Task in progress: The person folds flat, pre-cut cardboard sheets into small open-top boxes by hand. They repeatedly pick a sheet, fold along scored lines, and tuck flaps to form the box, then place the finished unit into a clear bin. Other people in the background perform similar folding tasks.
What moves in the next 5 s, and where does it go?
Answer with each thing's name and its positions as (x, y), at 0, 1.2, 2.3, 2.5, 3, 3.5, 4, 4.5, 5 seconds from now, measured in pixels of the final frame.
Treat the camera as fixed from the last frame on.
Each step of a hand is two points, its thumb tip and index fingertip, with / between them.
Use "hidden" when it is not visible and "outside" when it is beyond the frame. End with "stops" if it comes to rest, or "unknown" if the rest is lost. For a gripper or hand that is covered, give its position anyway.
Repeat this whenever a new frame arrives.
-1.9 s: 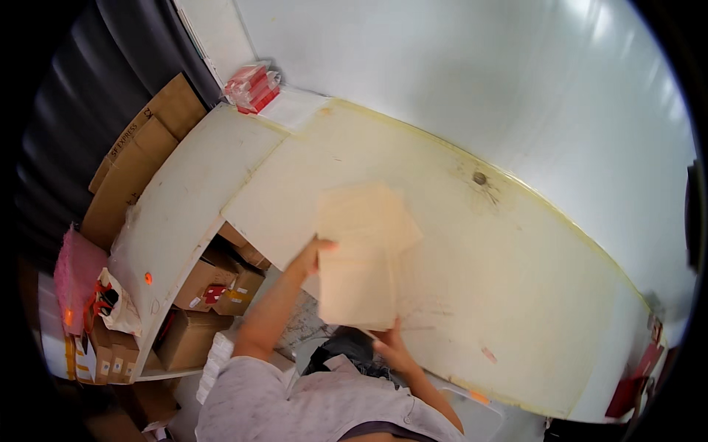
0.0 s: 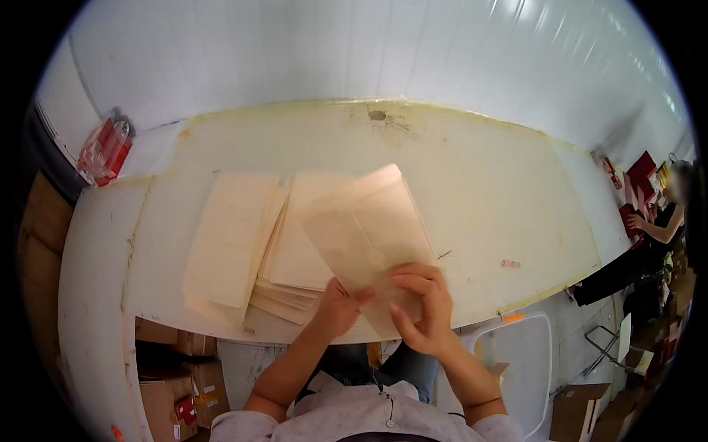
cream slotted cardboard box blank: (371, 243) (395, 282) (387, 308) (389, 305) (388, 306) (365, 254) (351, 256) (339, 258) (342, 262)
left hand: (372, 299)/(381, 280) (386, 314)/(357, 267) (370, 330)/(358, 284) (371, 331)/(359, 284) (370, 332)/(358, 285) (359, 282)/(329, 255) (348, 285)/(342, 263) (344, 289)/(332, 267) (339, 287)/(335, 266)
right hand: (390, 305)/(397, 268) (443, 253)/(451, 224) (428, 283)/(431, 248) (426, 282)/(426, 247) (425, 283)/(424, 249) (432, 286)/(433, 249) (410, 301)/(431, 274) (400, 306)/(409, 288) (417, 293)/(426, 267)

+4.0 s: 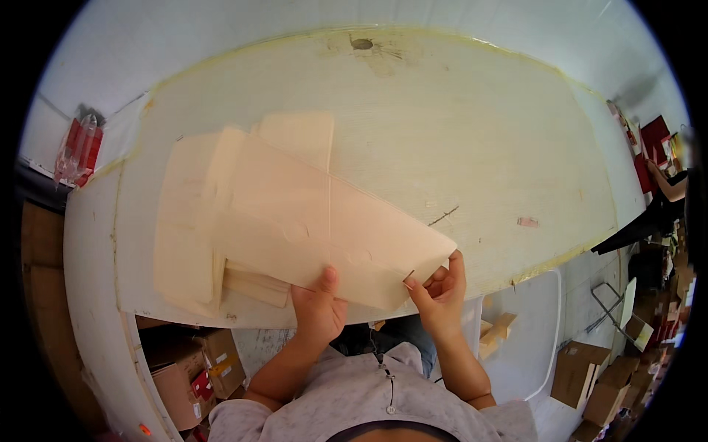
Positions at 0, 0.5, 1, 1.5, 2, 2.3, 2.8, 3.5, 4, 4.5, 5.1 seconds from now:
cream slotted cardboard box blank: (330, 227) (315, 231) (318, 235) (322, 231) (346, 234) (335, 226) (361, 234) (377, 233) (389, 241) stops
left hand: (326, 268)/(319, 237) (323, 270)/(309, 241) (316, 269)/(311, 242) (331, 275)/(331, 249) (346, 265)/(351, 240) (336, 263)/(340, 239) (350, 261)/(331, 234) (386, 263)/(310, 204) (393, 272)/(315, 201) (387, 256)/(328, 202) (363, 264)/(338, 203)
right hand: (407, 279)/(433, 243) (395, 285)/(404, 264) (415, 269)/(426, 234) (423, 269)/(451, 234) (431, 305)/(464, 264) (451, 294)/(473, 262) (366, 282)/(403, 223) (389, 265)/(425, 237) (397, 272)/(449, 243) (395, 269)/(440, 251) (392, 278)/(408, 242)

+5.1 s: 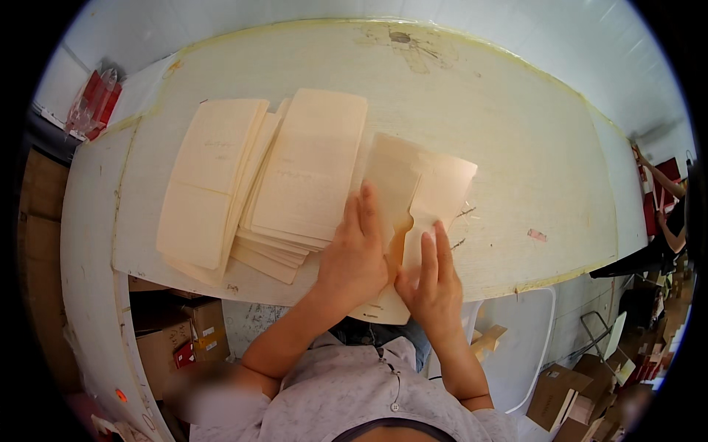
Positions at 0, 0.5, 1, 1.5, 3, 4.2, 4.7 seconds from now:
cream slotted cardboard box blank: (412, 227) (405, 235) (407, 228) (406, 230) (421, 235) (379, 275) (388, 272)
left hand: (378, 250)/(364, 184) (390, 251)/(370, 190) (392, 250)/(357, 180) (386, 254)/(357, 189) (409, 265)/(378, 203) (375, 239)/(396, 207) (377, 289)/(394, 210)
right hand: (404, 267)/(428, 233) (411, 264)/(408, 242) (405, 247)/(406, 235) (405, 258)/(409, 246) (429, 240)/(466, 201) (389, 277)/(397, 249) (398, 248)/(399, 218)

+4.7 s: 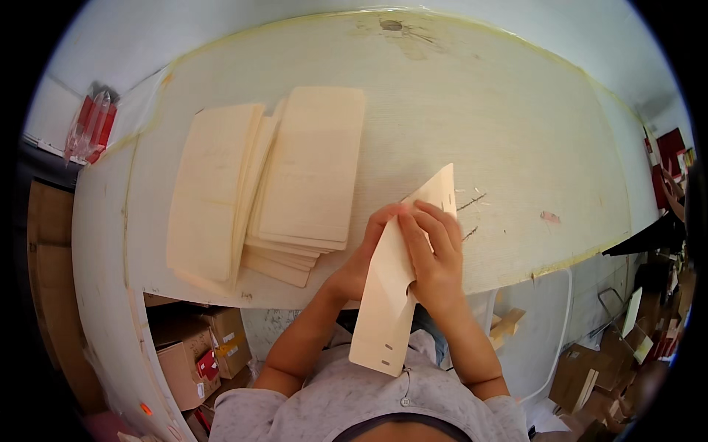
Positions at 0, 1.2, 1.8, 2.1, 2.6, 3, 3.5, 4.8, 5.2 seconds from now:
cream slotted cardboard box blank: (400, 269) (381, 283) (385, 296) (390, 284) (391, 268) (394, 269) (390, 271) (378, 268) (375, 263)
left hand: (390, 287)/(402, 204) (375, 234)/(389, 224) (370, 255)/(397, 221) (353, 239)/(382, 208) (344, 232)/(369, 199) (355, 230)/(374, 219) (353, 261)/(386, 229) (314, 282)/(346, 217) (324, 270)/(346, 215)
right hand: (409, 243)/(408, 213) (366, 277)/(352, 245) (390, 264)/(385, 241) (416, 277)/(412, 246) (375, 315)/(364, 288) (368, 321)/(364, 284) (360, 317)/(355, 287) (389, 305)/(385, 311) (402, 293)/(401, 293)

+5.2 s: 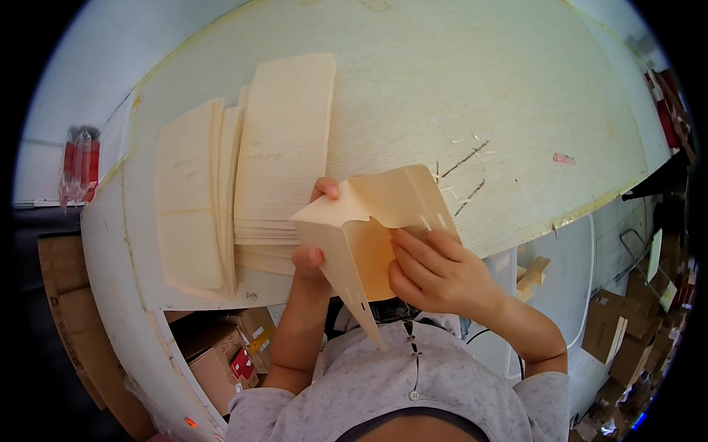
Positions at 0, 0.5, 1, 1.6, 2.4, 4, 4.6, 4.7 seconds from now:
cream slotted cardboard box blank: (371, 241) (371, 236) (349, 223) (352, 214) (379, 221) (358, 211) (348, 241) (343, 241)
left hand: (311, 261)/(329, 193) (310, 251)/(331, 187) (283, 209)/(319, 168) (282, 205)/(313, 167) (342, 172)/(382, 172) (272, 198)/(305, 168) (275, 233)/(299, 185) (277, 220)/(286, 183)
right hand: (409, 269)/(407, 269) (419, 258)/(412, 258) (441, 271)/(466, 248) (430, 264)/(413, 235) (398, 274)/(365, 248) (366, 274)/(390, 255) (352, 295)/(378, 291) (354, 301)/(382, 297)

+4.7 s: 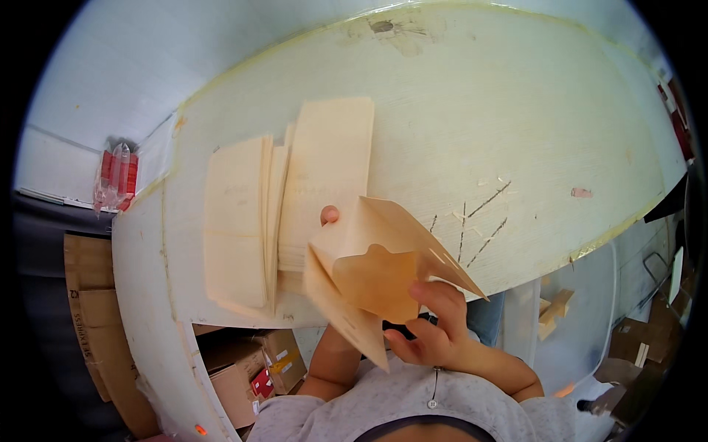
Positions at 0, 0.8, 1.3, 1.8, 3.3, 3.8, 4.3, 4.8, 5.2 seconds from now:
cream slotted cardboard box blank: (382, 272) (400, 275) (391, 295) (420, 282) (439, 266) (441, 270) (439, 270) (433, 261) (436, 263)
left hand: (326, 252)/(337, 221) (345, 287)/(334, 227) (361, 294)/(359, 263) (387, 289)/(386, 271) (428, 270)/(428, 265) (432, 282)/(436, 271) (434, 282)/(432, 272) (422, 262)/(419, 258) (419, 256)/(419, 247)
right hand: (387, 324)/(411, 320) (415, 320)/(460, 273) (422, 331)/(453, 299) (450, 292)/(450, 272) (473, 258)/(458, 258) (443, 287)/(463, 272) (445, 281)/(459, 273) (452, 243)/(456, 246) (531, 306)/(548, 301)

